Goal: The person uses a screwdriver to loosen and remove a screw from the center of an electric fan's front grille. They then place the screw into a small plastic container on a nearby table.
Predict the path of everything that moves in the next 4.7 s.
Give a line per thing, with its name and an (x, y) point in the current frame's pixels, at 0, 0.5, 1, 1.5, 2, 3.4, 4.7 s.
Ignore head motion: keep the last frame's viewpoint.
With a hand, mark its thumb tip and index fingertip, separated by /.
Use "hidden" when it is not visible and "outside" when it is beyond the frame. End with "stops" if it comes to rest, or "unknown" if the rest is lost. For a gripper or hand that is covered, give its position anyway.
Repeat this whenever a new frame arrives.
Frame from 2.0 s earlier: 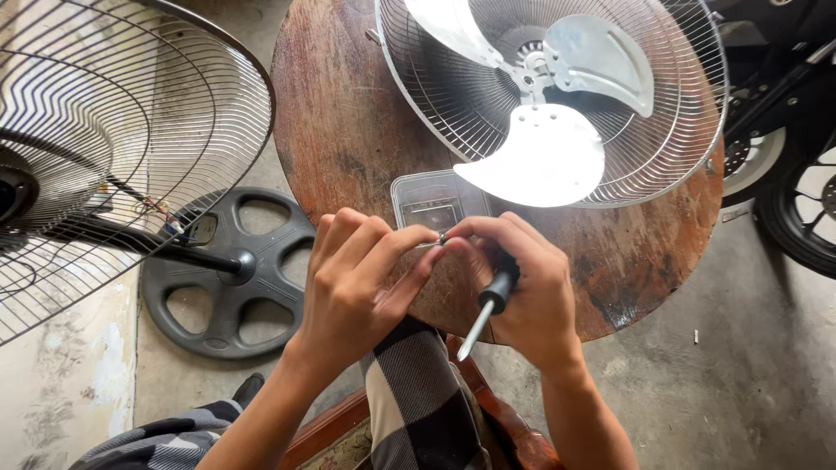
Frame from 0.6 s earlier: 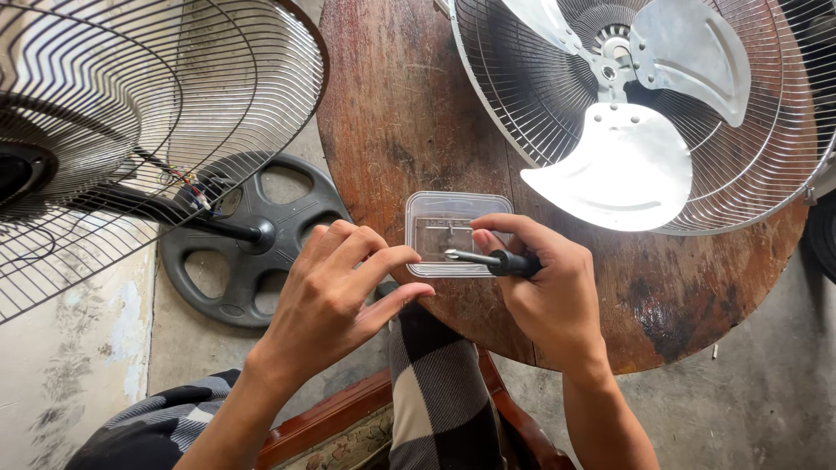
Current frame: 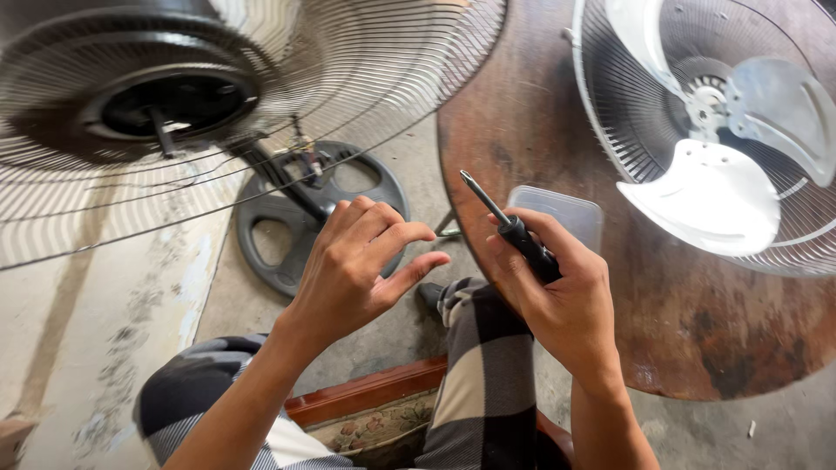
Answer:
black-handled screwdriver: (511, 227) (384, 215) (300, 219) (289, 235) (272, 236) stops
left hand: (443, 266)/(426, 242) (314, 211)/(304, 211) (244, 221)/(241, 217) (195, 244)/(219, 235) (253, 221)/(266, 216) (244, 214)/(238, 197) (255, 227)/(257, 209)
right hand: (494, 244)/(497, 219) (370, 236)/(374, 211) (293, 248)/(287, 223) (284, 260)/(290, 247) (280, 255)/(279, 243) (266, 251)/(253, 248) (263, 252)/(254, 249)

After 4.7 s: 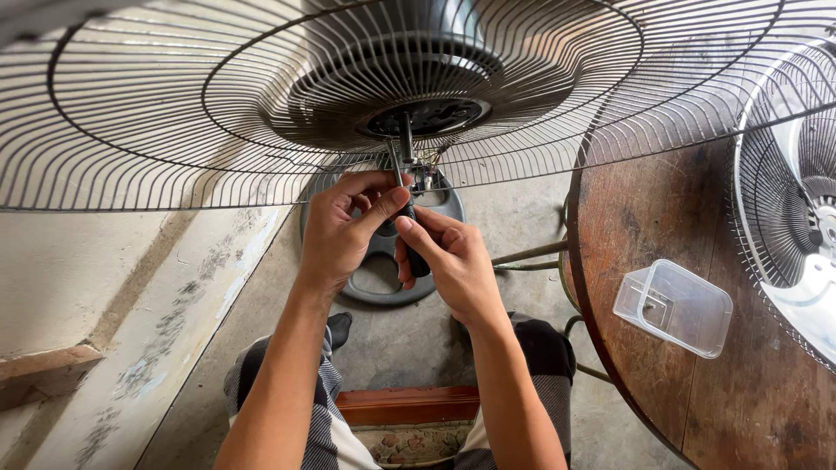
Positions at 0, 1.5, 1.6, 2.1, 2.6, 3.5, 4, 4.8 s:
left hand: (405, 196)/(405, 182) (408, 201)/(402, 184) (407, 199)/(401, 183) (408, 203)/(405, 195) (408, 205)/(409, 194) stops
right hand: (404, 220)/(387, 215) (401, 223)/(391, 208) (402, 222)/(388, 216) (412, 245)/(395, 230) (413, 247)/(400, 228) (418, 258)/(402, 243) stops

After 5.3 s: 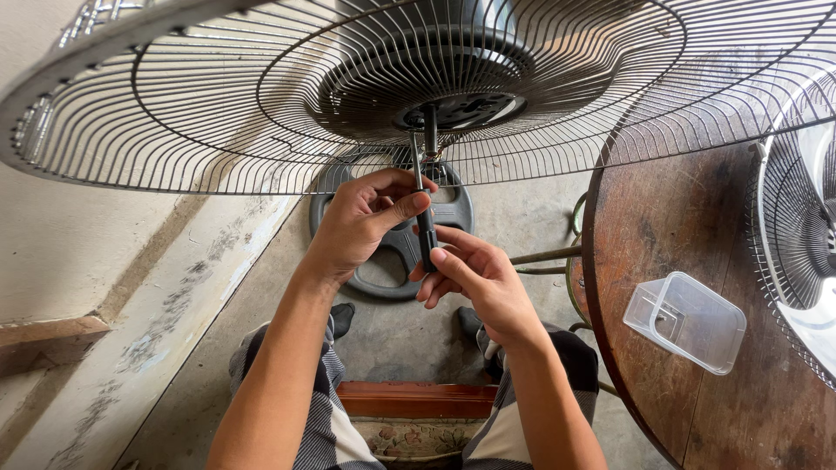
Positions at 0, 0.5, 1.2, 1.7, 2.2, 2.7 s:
right hand: (438, 252)/(420, 230) (439, 253)/(423, 229) (441, 250)/(415, 242) (436, 252)/(415, 242) (435, 255)/(412, 245) (435, 254)/(417, 253)

